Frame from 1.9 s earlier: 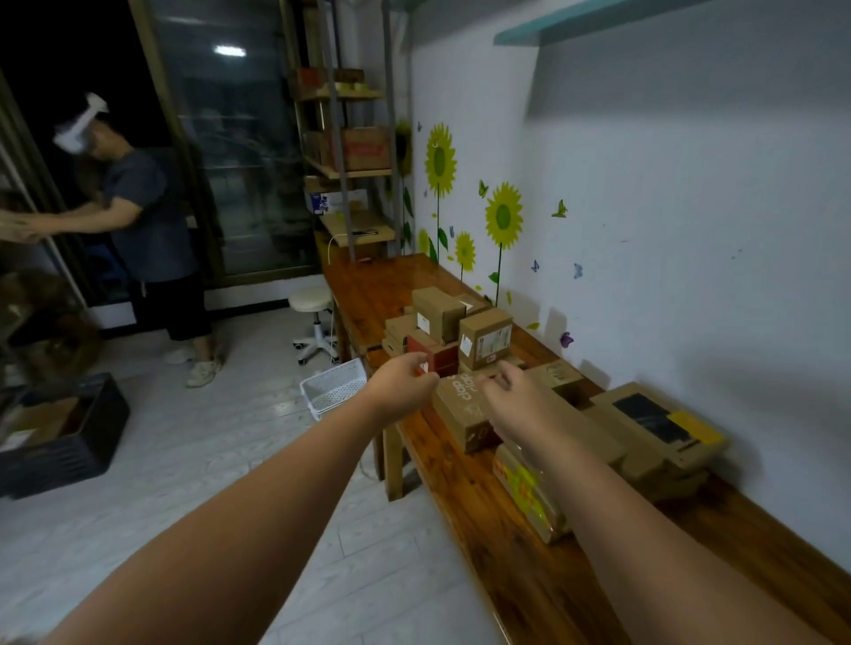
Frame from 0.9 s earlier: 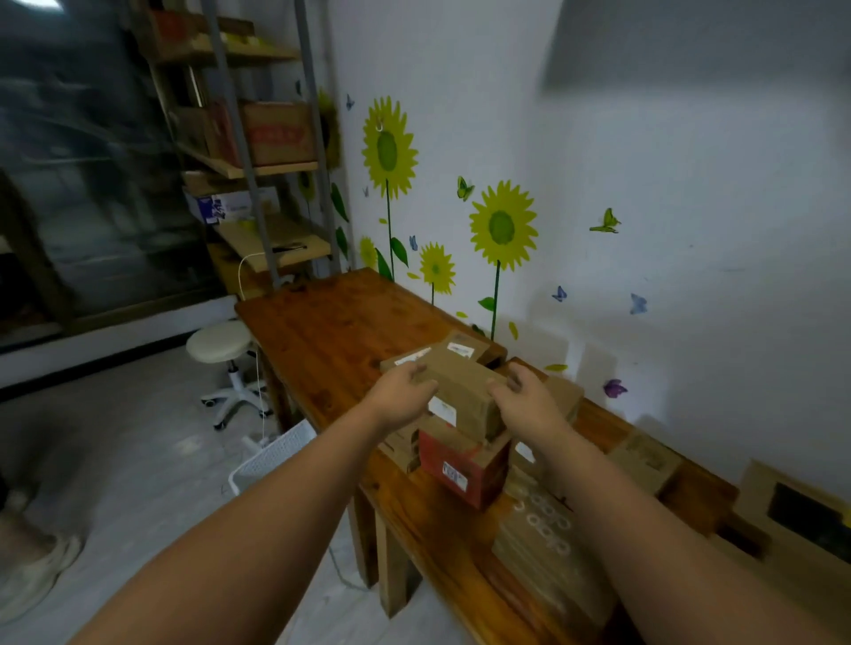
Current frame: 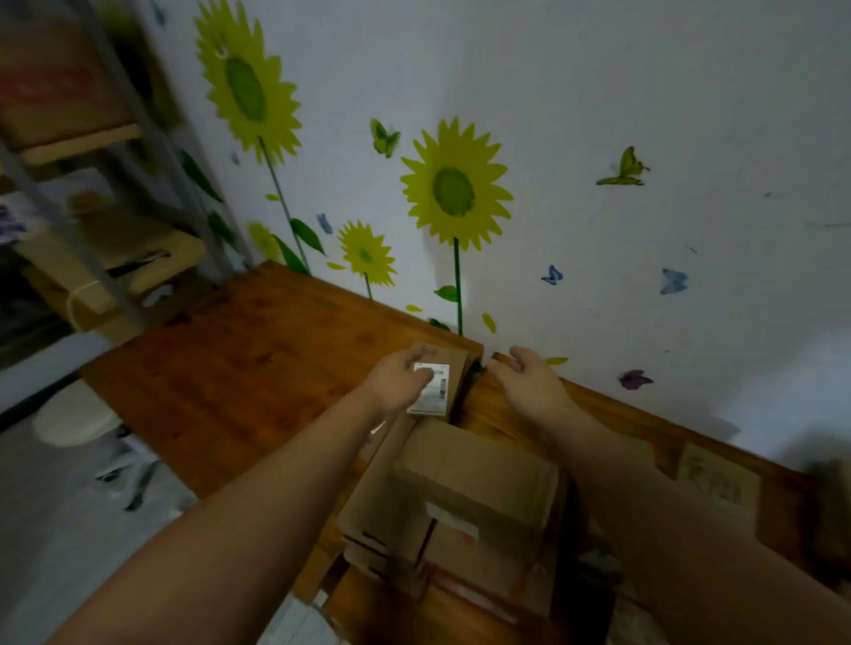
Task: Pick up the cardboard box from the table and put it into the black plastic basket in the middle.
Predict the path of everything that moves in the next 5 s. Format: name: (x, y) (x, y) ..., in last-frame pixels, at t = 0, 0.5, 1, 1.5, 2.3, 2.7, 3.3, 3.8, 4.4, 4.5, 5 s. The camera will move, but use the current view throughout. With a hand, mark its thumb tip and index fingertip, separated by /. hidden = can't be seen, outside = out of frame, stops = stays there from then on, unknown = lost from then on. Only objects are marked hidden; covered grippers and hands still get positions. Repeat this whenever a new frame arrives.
small taped cardboard box with barcode label: (476, 484) (487, 490) (471, 405) (481, 351) (533, 339) (515, 327) (531, 327) (514, 351) (478, 303) (486, 303) (570, 327)
left hand: (435, 367)/(424, 349) (463, 512)/(504, 434) (467, 413)/(468, 351) (460, 342)/(474, 341) (482, 346)/(478, 312) (457, 314)/(479, 316) (456, 319)/(487, 347) (490, 352)/(515, 338) (487, 328)/(498, 303) (493, 327)/(498, 302) (504, 276)/(504, 282)
right hand: (495, 357)/(515, 348) (509, 388)/(545, 380) (542, 348)/(570, 347) (519, 311)/(555, 312) (551, 318)/(548, 327) (586, 300)/(557, 308) (581, 290)/(588, 292) (548, 265)/(594, 261) (518, 316)/(586, 287) (509, 335)/(581, 294) (626, 354)/(682, 312)

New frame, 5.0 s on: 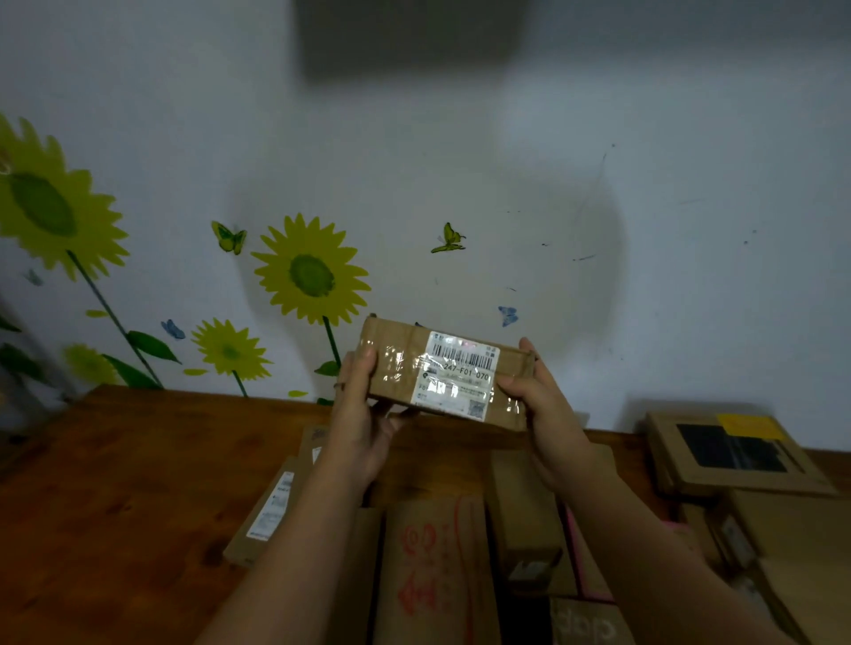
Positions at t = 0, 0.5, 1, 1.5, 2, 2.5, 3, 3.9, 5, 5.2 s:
small taped cardboard box with barcode label: (444, 374) (536, 405) (556, 431) (687, 585) outside hidden hidden hidden outside outside
left hand: (379, 346)/(380, 349) (459, 382)/(459, 378) (482, 397)/(494, 389) (597, 488)/(607, 476) outside unknown
right hand: (490, 384)/(518, 340) (579, 412)/(588, 366) (622, 451)/(646, 391) outside unknown

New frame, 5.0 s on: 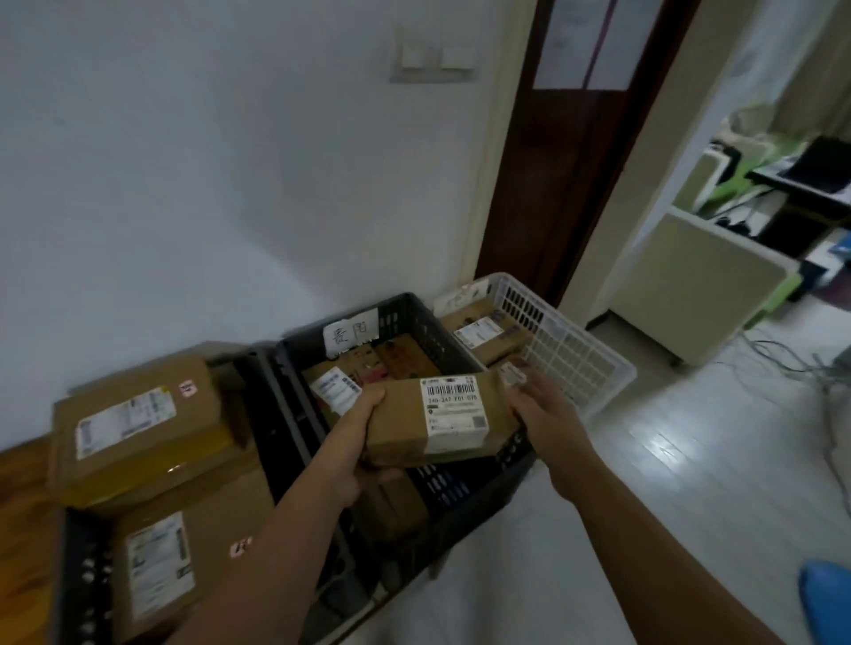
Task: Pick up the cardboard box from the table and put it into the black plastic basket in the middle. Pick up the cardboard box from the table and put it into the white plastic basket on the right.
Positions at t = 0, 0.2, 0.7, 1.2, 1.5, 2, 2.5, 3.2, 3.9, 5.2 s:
small taped cardboard box with barcode label: (439, 418) (431, 411) (440, 408) (442, 438) (432, 450) (431, 459) (426, 478) (423, 483) (446, 458) hidden
left hand: (384, 390)/(390, 405) (387, 386)/(392, 402) (423, 378)/(398, 392) (405, 444)/(413, 449) (408, 456)/(419, 467) (413, 463)/(417, 466) (408, 479)/(404, 477) (403, 479)/(403, 483) (388, 415)/(376, 418) unknown
right hand: (501, 383)/(506, 367) (450, 389)/(462, 348) (456, 440)/(436, 394) (428, 446)/(448, 422) (411, 458)/(439, 433) (407, 462)/(442, 432) (411, 480)/(434, 457) (419, 482)/(432, 468) (394, 402)/(399, 398) unknown

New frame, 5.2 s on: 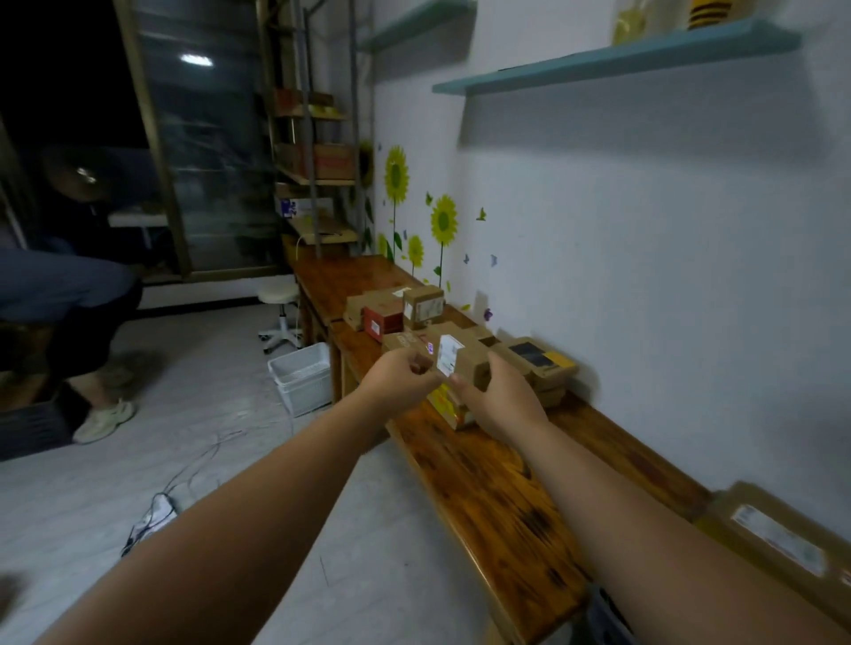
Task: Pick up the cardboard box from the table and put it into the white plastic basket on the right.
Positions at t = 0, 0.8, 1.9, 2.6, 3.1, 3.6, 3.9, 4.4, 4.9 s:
flat cardboard box with shipping label and red-blue sticker: (459, 355) (459, 355) (459, 355) (469, 304) (469, 282) (456, 283) (460, 275) (495, 254) (491, 253)
left hand: (443, 372)/(434, 362) (431, 312)/(426, 310) (453, 320)/(449, 325) (460, 259)/(466, 272) (466, 245)/(478, 263) (471, 247)/(481, 257) (479, 239)/(488, 246) (464, 230)/(470, 237) (461, 233)/(474, 240)
right hand: (451, 369)/(483, 351) (450, 316)/(479, 308) (439, 348)/(467, 326) (462, 280)/(493, 272) (471, 255)/(495, 260) (480, 244)/(510, 255) (482, 253)/(490, 254) (508, 248)/(523, 255) (503, 253)/(518, 256)

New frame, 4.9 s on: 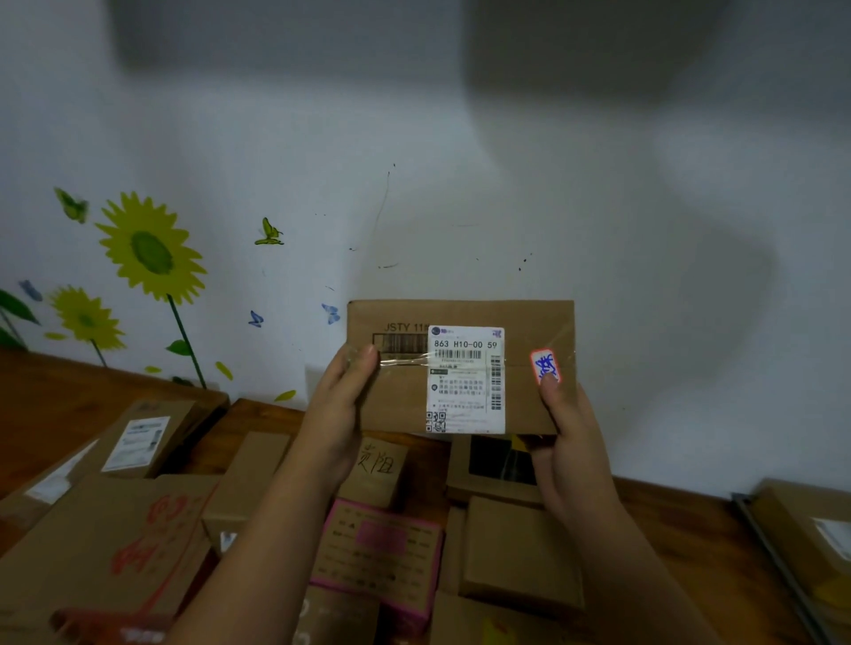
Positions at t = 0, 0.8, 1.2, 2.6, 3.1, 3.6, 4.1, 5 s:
flat cardboard box with shipping label and red-blue sticker: (461, 367) (461, 370) (438, 380) hidden hidden hidden hidden outside
left hand: (378, 350)/(393, 344) (376, 353)/(390, 341) (352, 362)/(372, 354) unknown
right hand: (541, 378)/(536, 358) (541, 383)/(538, 359) (561, 396)/(522, 382) unknown

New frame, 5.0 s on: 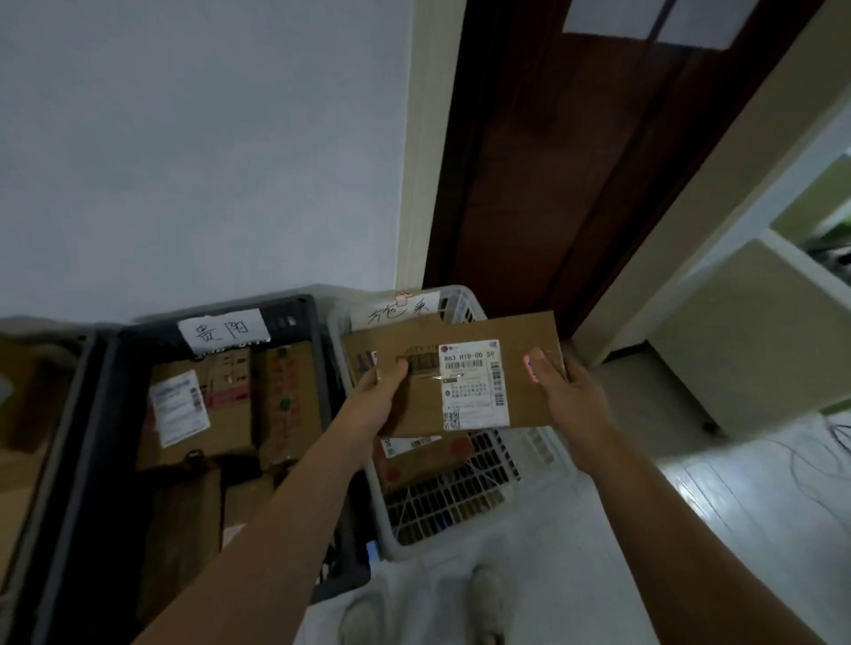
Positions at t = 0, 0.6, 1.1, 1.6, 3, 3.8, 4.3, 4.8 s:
flat cardboard box with shipping label and red-blue sticker: (455, 376) (476, 456) (478, 469) (463, 481) (476, 400) (494, 364) (493, 411) (486, 424)
left hand: (407, 360)/(404, 367) (421, 434)/(413, 448) (421, 459)/(422, 468) (420, 466)/(424, 480) (447, 428)/(438, 420) (501, 429)/(500, 415) (459, 444)/(456, 449) (450, 475)/(428, 445)
right hand: (529, 351)/(525, 353) (512, 408)/(515, 432) (508, 421)/(517, 443) (488, 428)/(500, 456) (481, 343)/(496, 349) (480, 410)/(506, 355) (484, 443)/(503, 396) (475, 452)/(495, 410)

